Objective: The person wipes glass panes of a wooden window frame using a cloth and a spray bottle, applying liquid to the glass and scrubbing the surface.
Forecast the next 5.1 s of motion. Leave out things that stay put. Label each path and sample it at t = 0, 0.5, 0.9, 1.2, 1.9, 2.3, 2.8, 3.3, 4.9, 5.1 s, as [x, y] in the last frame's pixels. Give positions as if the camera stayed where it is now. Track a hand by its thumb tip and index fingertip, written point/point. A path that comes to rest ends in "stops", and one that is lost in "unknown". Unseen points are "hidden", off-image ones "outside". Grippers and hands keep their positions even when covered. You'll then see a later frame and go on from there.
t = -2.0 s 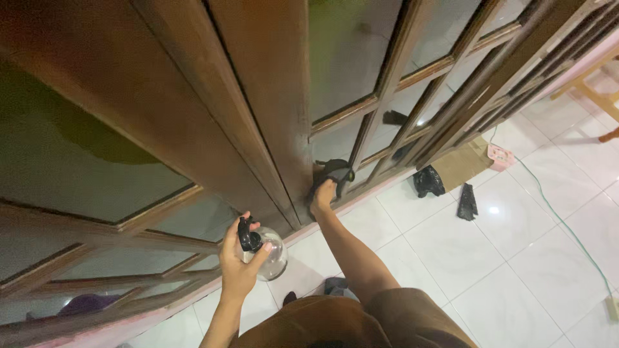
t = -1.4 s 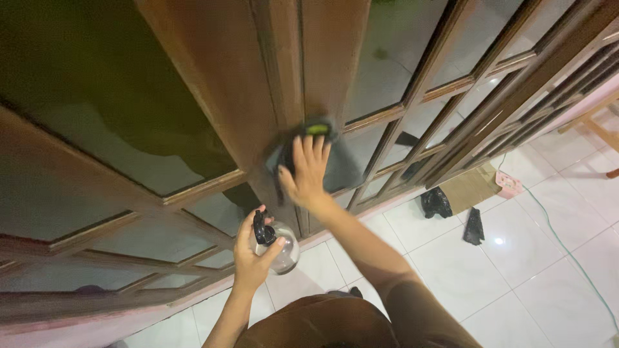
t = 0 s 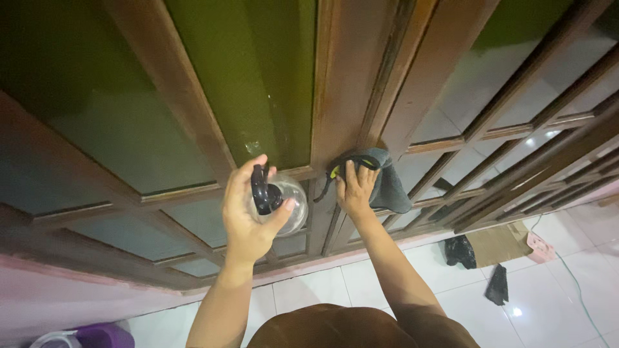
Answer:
clear spray bottle with black trigger: [280, 204] [280, 213] [279, 237] [276, 236] [279, 240] [281, 235] [279, 233] [267, 234] [239, 266] [249, 285]
gray and lime-green cloth: [370, 178] [369, 175] [369, 175] [368, 169] [335, 46] [297, 162] [302, 125] [350, 55] [281, 74] [292, 144]
left hand: [294, 199]/[263, 160] [294, 212]/[269, 177] [290, 229]/[270, 204] [285, 229]/[261, 197] [288, 231]/[263, 200] [288, 229]/[262, 199] [284, 228]/[257, 197] [272, 230]/[247, 199] [248, 264]/[223, 229] [259, 280]/[238, 246]
right hand: [338, 178]/[349, 161] [338, 176]/[349, 159] [340, 174]/[351, 158] [340, 164]/[347, 149] [232, 21]/outside [262, 168]/[257, 135] [257, 138]/[255, 101] [327, 26]/outside [239, 75]/[250, 36] [258, 145]/[263, 115]

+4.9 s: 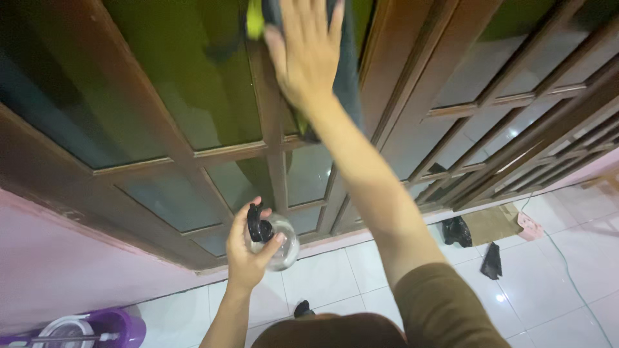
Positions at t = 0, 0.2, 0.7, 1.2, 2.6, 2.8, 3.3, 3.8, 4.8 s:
clear spray bottle with black trigger: [273, 239] [282, 258] [268, 270] [171, 263] [160, 225] [163, 225] [152, 234] [126, 241] [107, 258]
gray and lime-green cloth: [314, 53] [317, 126] [311, 102] [283, 57] hidden [283, 152] [202, 141] [92, 93] [170, 100]
left hand: [281, 236]/[257, 204] [290, 253]/[269, 221] [276, 264]/[252, 232] [182, 257]/[160, 225] [174, 225]/[159, 180] [177, 225]/[163, 182] [165, 232]/[146, 192] [140, 240]/[116, 204] [120, 257]/[91, 220]
right hand: [273, 55]/[287, 16] [283, 127]/[290, 97] [284, 99]/[284, 69] outside unknown

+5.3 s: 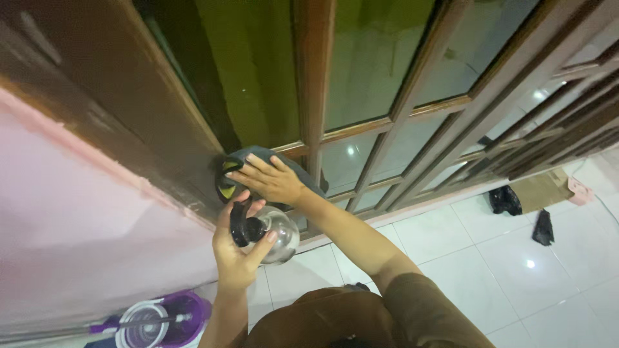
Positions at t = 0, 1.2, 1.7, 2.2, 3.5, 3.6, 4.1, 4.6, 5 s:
clear spray bottle with black trigger: [267, 233] [302, 221] [307, 217] [301, 221] [260, 244] [260, 243] [269, 240] [307, 224] [335, 221]
gray and lime-green cloth: [263, 176] hidden [469, 62] [400, 130] [386, 148] [388, 153] [386, 150] [424, 142] [385, 171]
left hand: [274, 232]/[246, 195] [306, 219]/[287, 182] [311, 215]/[292, 179] [306, 221]/[285, 183] [265, 242]/[244, 205] [264, 242]/[242, 205] [275, 240]/[256, 203] [312, 224]/[292, 188] [339, 220]/[316, 188]

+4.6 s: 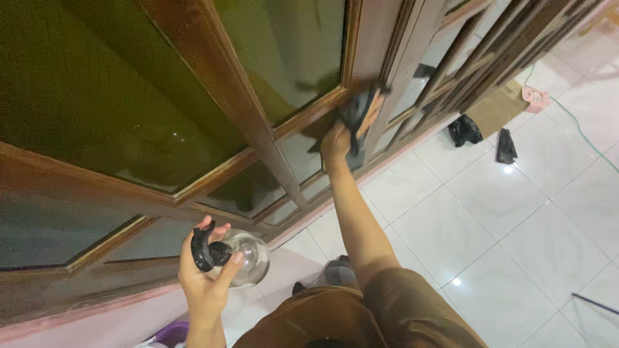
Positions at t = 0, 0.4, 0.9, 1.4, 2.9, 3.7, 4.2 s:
clear spray bottle with black trigger: [234, 256] [266, 243] [228, 281] [150, 340] outside outside outside
gray and lime-green cloth: [356, 118] [330, 155] [316, 160] [286, 162] [197, 225] [238, 208] [259, 213]
left hand: [240, 254]/[208, 221] [271, 240]/[236, 213] [234, 278]/[193, 254] [156, 335]/[115, 308] outside/[82, 346] outside/[86, 342] outside/[97, 329]
right hand: [343, 117]/[354, 106] [315, 154]/[320, 148] [304, 161]/[318, 155] [258, 173]/[268, 163] [177, 226]/[194, 205] [230, 205]/[252, 183] [251, 212]/[258, 206]

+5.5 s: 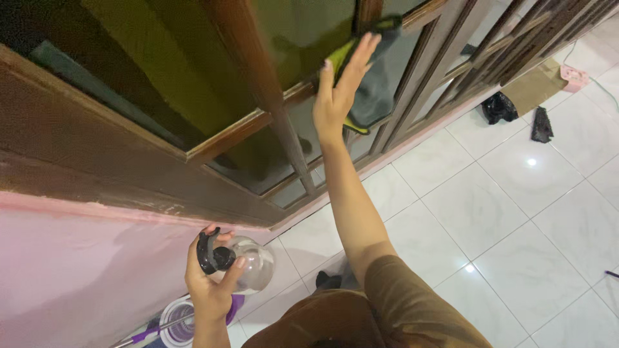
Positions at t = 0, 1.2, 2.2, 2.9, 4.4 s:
clear spray bottle with black trigger: [240, 263] [273, 225] [287, 221] [273, 238] [279, 241]
gray and lime-green cloth: [363, 75] [382, 100] [366, 100] [305, 126] outside
left hand: [244, 258]/[214, 227] [276, 220]/[248, 190] [291, 217]/[265, 184] [278, 234]/[250, 200] [283, 235]/[251, 202]
right hand: [334, 69]/[372, 44] [359, 103]/[372, 85] [381, 80]/[379, 61] [273, 129]/[288, 99] outside

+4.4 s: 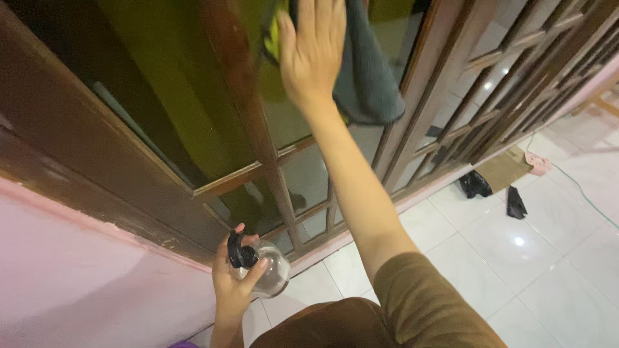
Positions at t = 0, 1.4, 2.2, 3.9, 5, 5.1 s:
clear spray bottle with black trigger: [260, 266] [247, 284] [248, 286] [320, 233] [328, 221] [330, 218]
gray and lime-green cloth: [343, 58] [283, 128] [256, 68] [368, 90] [394, 30] [393, 66]
left hand: [264, 260]/[241, 229] [251, 277]/[222, 248] [255, 277]/[228, 249] [324, 229]/[304, 198] [333, 215]/[312, 185] [335, 213]/[314, 183]
right hand: [286, 23]/outside [274, 123]/[281, 101] [163, 50]/[167, 31] [350, 92]/[358, 64] [383, 2]/outside [384, 57]/[409, 28]

